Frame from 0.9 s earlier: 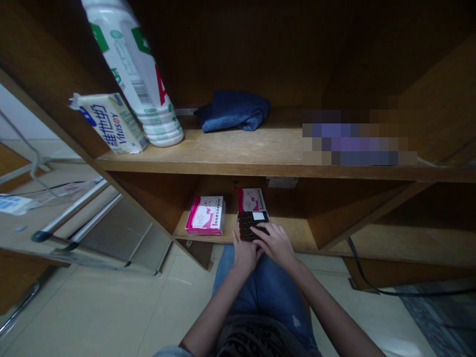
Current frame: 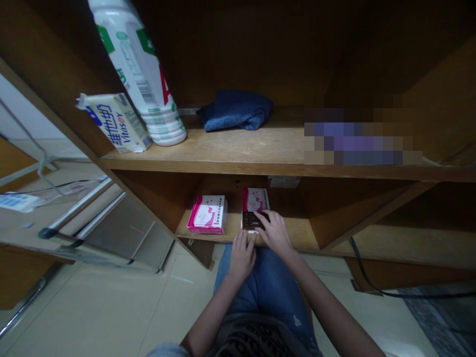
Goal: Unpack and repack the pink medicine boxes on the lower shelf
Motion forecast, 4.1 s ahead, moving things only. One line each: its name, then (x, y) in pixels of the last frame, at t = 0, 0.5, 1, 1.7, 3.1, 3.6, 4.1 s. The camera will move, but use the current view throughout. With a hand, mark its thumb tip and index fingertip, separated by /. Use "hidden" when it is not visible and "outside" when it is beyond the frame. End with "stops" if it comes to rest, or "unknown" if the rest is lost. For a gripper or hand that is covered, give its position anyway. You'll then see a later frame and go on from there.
pink and white medicine box: (256, 200) (255, 202) (255, 202) (256, 202) (240, 201) (207, 205) (208, 206)
pink and white medicine box: (207, 213) (207, 213) (207, 213) (207, 213) (207, 213) (207, 213) (206, 225)
left hand: (251, 249)/(255, 234) (254, 247)/(251, 230) (256, 231)/(246, 211) (255, 224)/(245, 207) (233, 212)/(220, 199) (200, 214)/(191, 205) (188, 203)/(203, 208)
right hand: (256, 226)/(253, 213) (260, 215)/(265, 205) (259, 221)/(262, 210) (262, 220)/(267, 209) (253, 216)/(254, 208) (218, 227)/(223, 206) (223, 205)/(224, 201)

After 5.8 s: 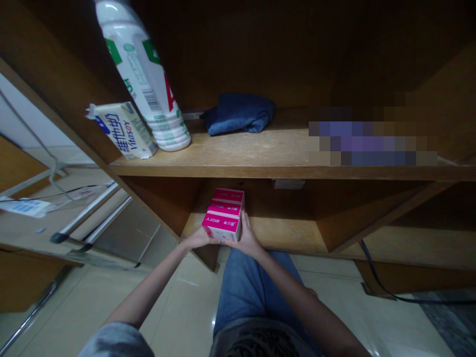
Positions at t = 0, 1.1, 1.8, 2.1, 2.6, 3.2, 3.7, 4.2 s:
pink and white medicine box: (221, 225) (221, 225) (205, 212) (201, 208) stops
pink and white medicine box: (225, 209) (224, 209) (205, 234) (200, 228) stops
pink and white medicine box: (228, 196) (228, 196) (211, 224) (202, 238) stops
left hand: (222, 244)/(224, 227) (221, 242)/(223, 225) (198, 229)/(204, 219) (191, 220)/(196, 222) (181, 218)/(193, 220) (237, 264)/(236, 260) (260, 279)/(255, 261) (260, 278)/(255, 261)
right hand: (225, 241)/(243, 208) (231, 245)/(243, 208) (216, 221)/(216, 211) (210, 212)/(211, 215) (229, 225)/(225, 223) (269, 277)/(265, 262) stops

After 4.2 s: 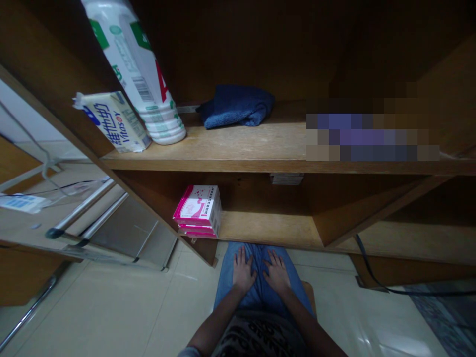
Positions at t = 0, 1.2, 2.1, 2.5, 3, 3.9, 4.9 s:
right hand: (266, 271)/(263, 260) (266, 271)/(263, 260) (266, 271)/(263, 261) (266, 271)/(262, 260) (266, 271)/(263, 261) (267, 271)/(263, 261) (267, 281)/(261, 273)

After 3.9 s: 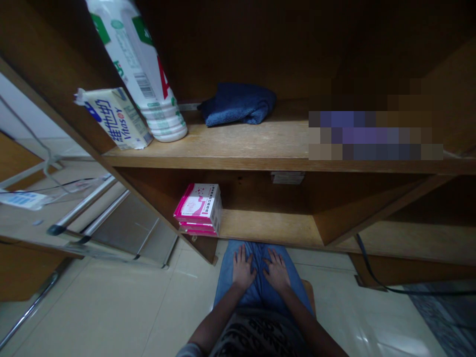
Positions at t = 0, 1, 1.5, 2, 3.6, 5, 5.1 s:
pink and white medicine box: (197, 202) (197, 202) (197, 202) (197, 202) (197, 203) (210, 200) (218, 199)
left hand: (256, 270)/(252, 254) (256, 282)/(258, 268) (233, 321)/(235, 315) (229, 274)/(231, 279) (182, 214)/(177, 206) (205, 221)/(194, 207) (214, 221)/(201, 206)
right hand: (267, 269)/(263, 259) (267, 280)/(261, 271) (295, 330)/(290, 335) unknown

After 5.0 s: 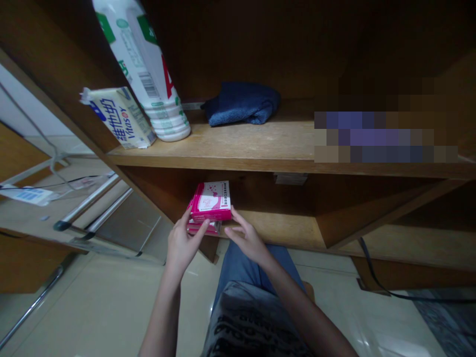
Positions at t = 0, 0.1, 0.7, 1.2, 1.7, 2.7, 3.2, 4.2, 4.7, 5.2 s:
pink and white medicine box: (212, 199) (220, 198) (256, 211) stops
left hand: (207, 221)/(196, 206) (215, 221)/(203, 205) (252, 229)/(240, 214) (245, 235)/(239, 221) (239, 230)/(240, 229) (243, 239)/(240, 235) (238, 232)/(241, 224) (274, 211)/(262, 210) unknown
right hand: (224, 229)/(229, 204) (233, 227)/(238, 203) (268, 232)/(270, 217) (267, 236)/(268, 224) (270, 236)/(268, 229) (262, 244)/(259, 241) (271, 253)/(271, 235) (262, 231)/(261, 231) (268, 230)/(260, 230) (264, 243)/(260, 243)

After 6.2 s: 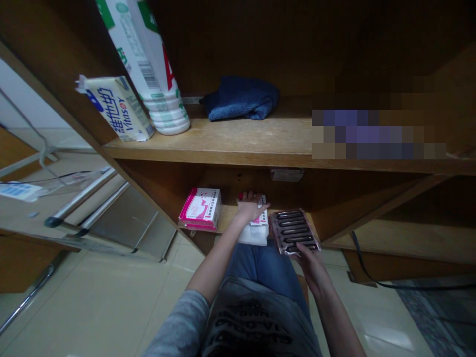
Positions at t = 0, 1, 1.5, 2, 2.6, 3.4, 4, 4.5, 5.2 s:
tray of dark brown vials: (295, 231) (280, 215) stops
small clear packet with white label: hidden hidden hidden (247, 235) (276, 227) (300, 216) (302, 220) stops
left hand: (268, 203)/(261, 195) (264, 201)/(258, 194) (265, 201)/(258, 194) (265, 201)/(257, 194) (264, 202)/(257, 194) (264, 202)/(257, 194) (265, 202)/(259, 191) (265, 201)/(258, 191) (209, 195)/(203, 186)
right hand: (295, 242)/(295, 230) (282, 222)/(291, 216) (240, 242)/(237, 231) (245, 240)/(241, 229) (285, 245)/(278, 239) (303, 229)/(306, 221) (297, 232)/(299, 227) (298, 230)/(298, 226) (251, 234)/(246, 224)

